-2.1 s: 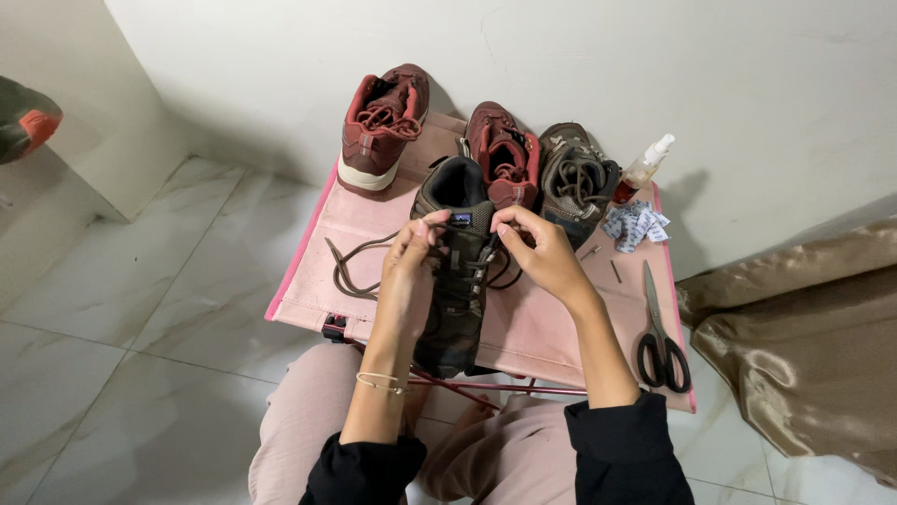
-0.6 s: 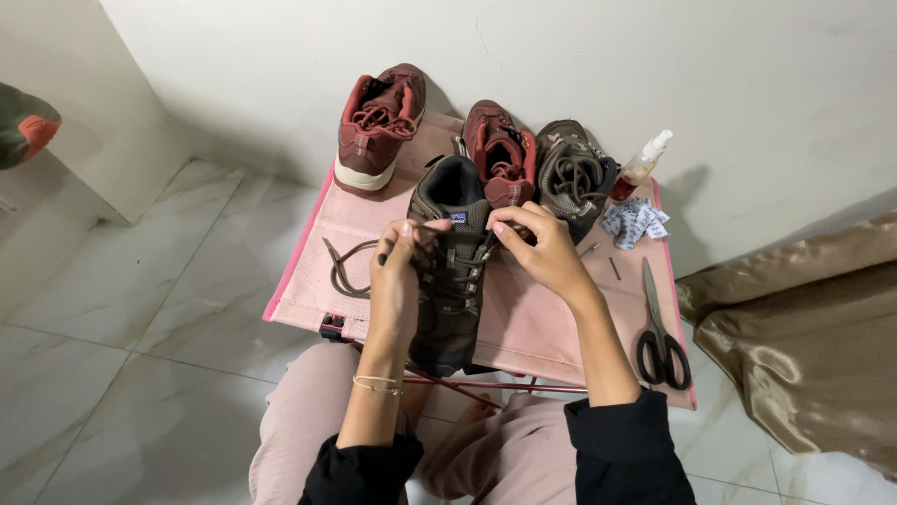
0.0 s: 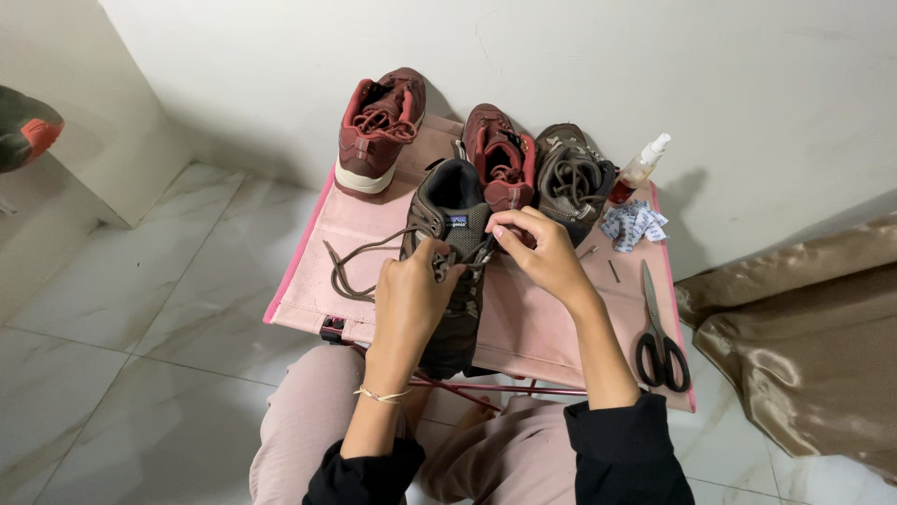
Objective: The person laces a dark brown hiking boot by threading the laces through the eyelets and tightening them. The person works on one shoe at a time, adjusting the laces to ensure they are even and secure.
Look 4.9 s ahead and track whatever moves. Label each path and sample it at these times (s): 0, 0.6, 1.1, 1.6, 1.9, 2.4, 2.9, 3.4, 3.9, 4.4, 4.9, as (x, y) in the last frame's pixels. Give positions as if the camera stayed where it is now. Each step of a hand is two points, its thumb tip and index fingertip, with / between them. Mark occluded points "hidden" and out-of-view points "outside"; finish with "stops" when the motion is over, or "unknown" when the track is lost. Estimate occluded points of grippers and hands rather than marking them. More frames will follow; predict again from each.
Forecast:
brown shoelace: (457, 261) (454, 260) (449, 255) (455, 259) (457, 260) (446, 256) (446, 256) (440, 256) (436, 247) (439, 253) (435, 261)
left hand: (460, 272)/(442, 253) (444, 244)/(445, 254) (369, 220)/(384, 234) (456, 274)/(445, 261) (452, 261)/(449, 263) (431, 232)/(425, 254) (419, 238)/(405, 251) (411, 237)/(393, 224) (443, 234)/(410, 226) (416, 224)/(431, 229) (513, 278)/(514, 238)
right hand: (494, 229)/(486, 223) (493, 226)/(486, 221) (497, 229)/(489, 225) (495, 229)/(486, 223) (496, 228)/(488, 222) (489, 232)/(484, 227) (485, 234)/(485, 231) (481, 229)/(477, 203) (473, 223)/(467, 211) (465, 248)/(441, 220) (493, 275)/(489, 246)

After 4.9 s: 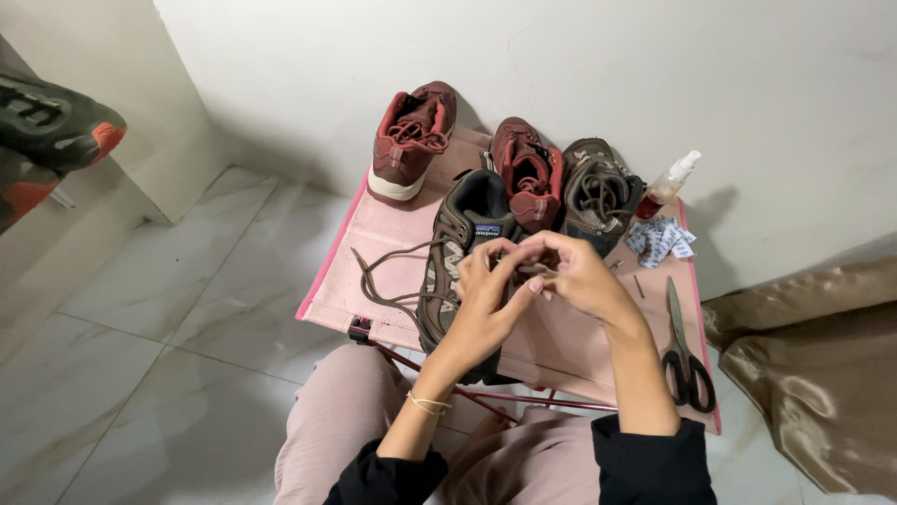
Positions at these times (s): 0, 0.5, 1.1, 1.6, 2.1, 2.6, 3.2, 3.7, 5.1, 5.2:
brown shoelace: (462, 267) (476, 279) (473, 275) (472, 268) (474, 272) (475, 273) (476, 274) (476, 275) (470, 278) (469, 281)
left hand: (540, 286)/(542, 248) (438, 255)/(435, 244) (465, 239)/(474, 230) (405, 226)/(425, 223) (404, 236)/(422, 231) (407, 236)/(423, 230) (407, 240)/(422, 233) (403, 238)/(424, 231) (399, 230)/(422, 224) (381, 230)/(404, 221)
right hand: (518, 283)/(515, 255) (556, 243)/(541, 242) (470, 262)/(475, 243) (502, 263)/(494, 244) (525, 268)/(522, 251) (520, 250)/(517, 246) (517, 232)/(513, 236) (524, 229)/(520, 232) (499, 299)/(494, 305) (509, 311)/(504, 320)

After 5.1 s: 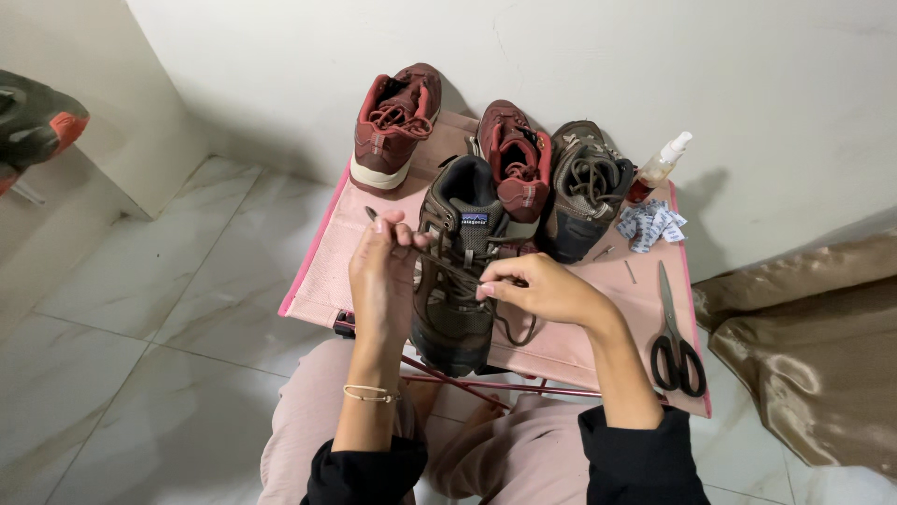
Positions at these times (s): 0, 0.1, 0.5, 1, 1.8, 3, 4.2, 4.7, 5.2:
brown shoelace: (454, 269) (453, 273) (464, 268) (485, 258) (467, 267) (468, 265) (456, 270) stops
left hand: (377, 222)/(402, 215) (359, 222)/(383, 212) (408, 221)/(431, 215) (496, 274)/(496, 279) (426, 237)/(431, 238) (439, 231)/(440, 225) (426, 228)/(428, 228) (445, 219)/(431, 221) (449, 227)/(431, 221)
right hand: (485, 290)/(479, 296) (495, 303)/(490, 311) (526, 249)/(514, 257) (507, 236)/(496, 254) (520, 225)/(507, 228) (496, 247)/(500, 238) (455, 232)/(454, 217) (463, 237)/(460, 223) (456, 227)/(461, 227)

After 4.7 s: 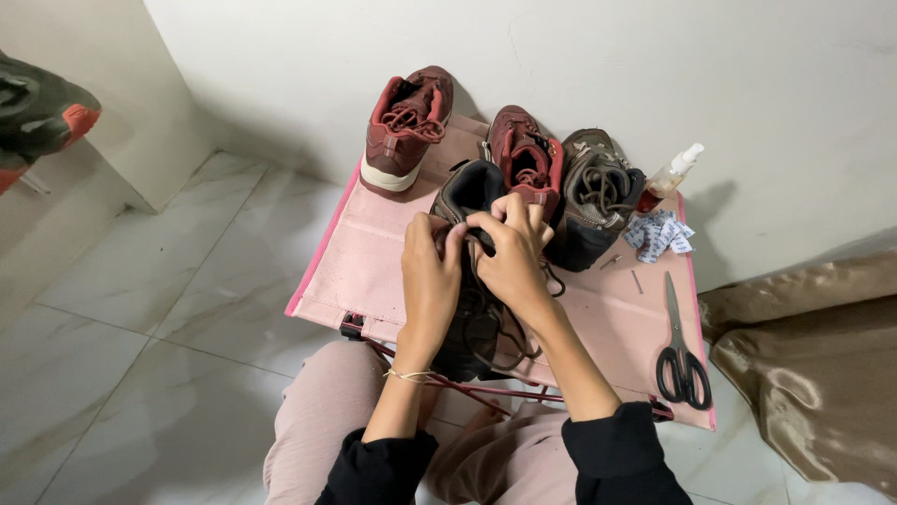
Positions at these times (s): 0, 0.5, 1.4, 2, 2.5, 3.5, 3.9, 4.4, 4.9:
left hand: (458, 225)/(444, 226) (462, 232)/(445, 226) (464, 227)/(442, 228) (455, 229)/(443, 230) (444, 235)/(447, 232) (460, 226)/(444, 224) (462, 226)/(443, 233) (459, 226)/(449, 230) (448, 226)/(446, 237)

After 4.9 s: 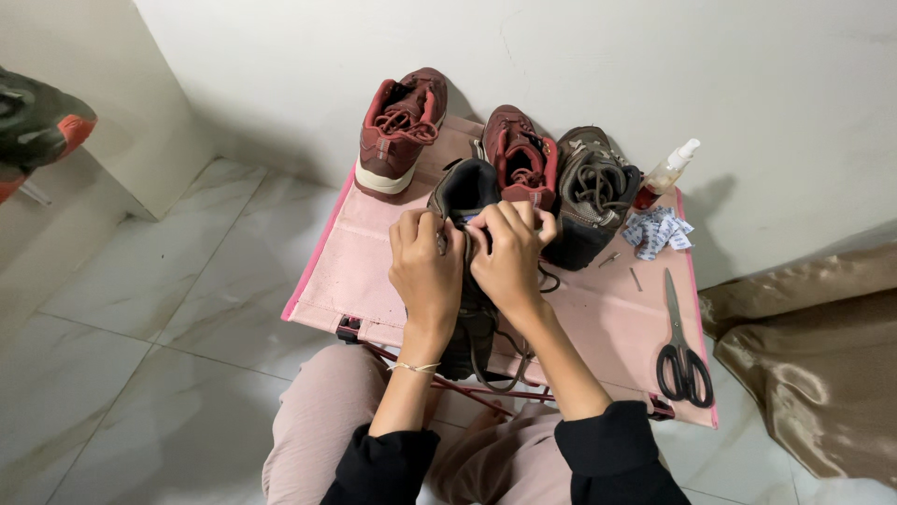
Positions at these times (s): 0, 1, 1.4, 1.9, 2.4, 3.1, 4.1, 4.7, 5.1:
brown shoelace: (467, 271) (458, 268) (466, 266) (471, 267) (466, 267) (472, 264) (479, 256) (468, 258) (484, 256)
left hand: (441, 226)/(439, 237) (423, 258)/(432, 240) (456, 267)/(440, 240) stops
right hand: (475, 227)/(478, 230) (469, 234)/(473, 233) (478, 219)/(484, 231) (486, 217)/(494, 230) (468, 235)/(469, 218) (508, 213)/(509, 221) (517, 215)/(524, 217) (476, 227)/(483, 227) (555, 208)/(559, 209)

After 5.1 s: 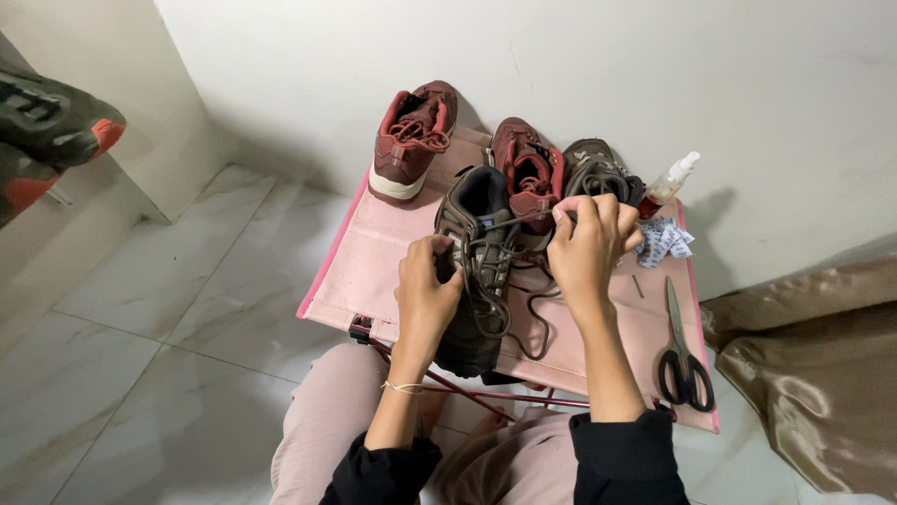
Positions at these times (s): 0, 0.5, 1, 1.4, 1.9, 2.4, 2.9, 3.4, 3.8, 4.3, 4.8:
brown shoelace: (492, 260) (479, 263) (474, 264) (479, 264) (476, 262) (478, 263) (481, 256) (469, 256) (474, 256) (493, 255) (468, 255)
right hand: (560, 215)/(564, 216) (486, 236)/(488, 225) (493, 236)/(500, 243) (503, 231)/(505, 210) (501, 234)/(506, 240) (490, 242)/(495, 229) (521, 228)/(529, 235) (480, 244)/(492, 238) (500, 244)/(508, 247) (545, 238)/(556, 242) (487, 241)/(496, 238)

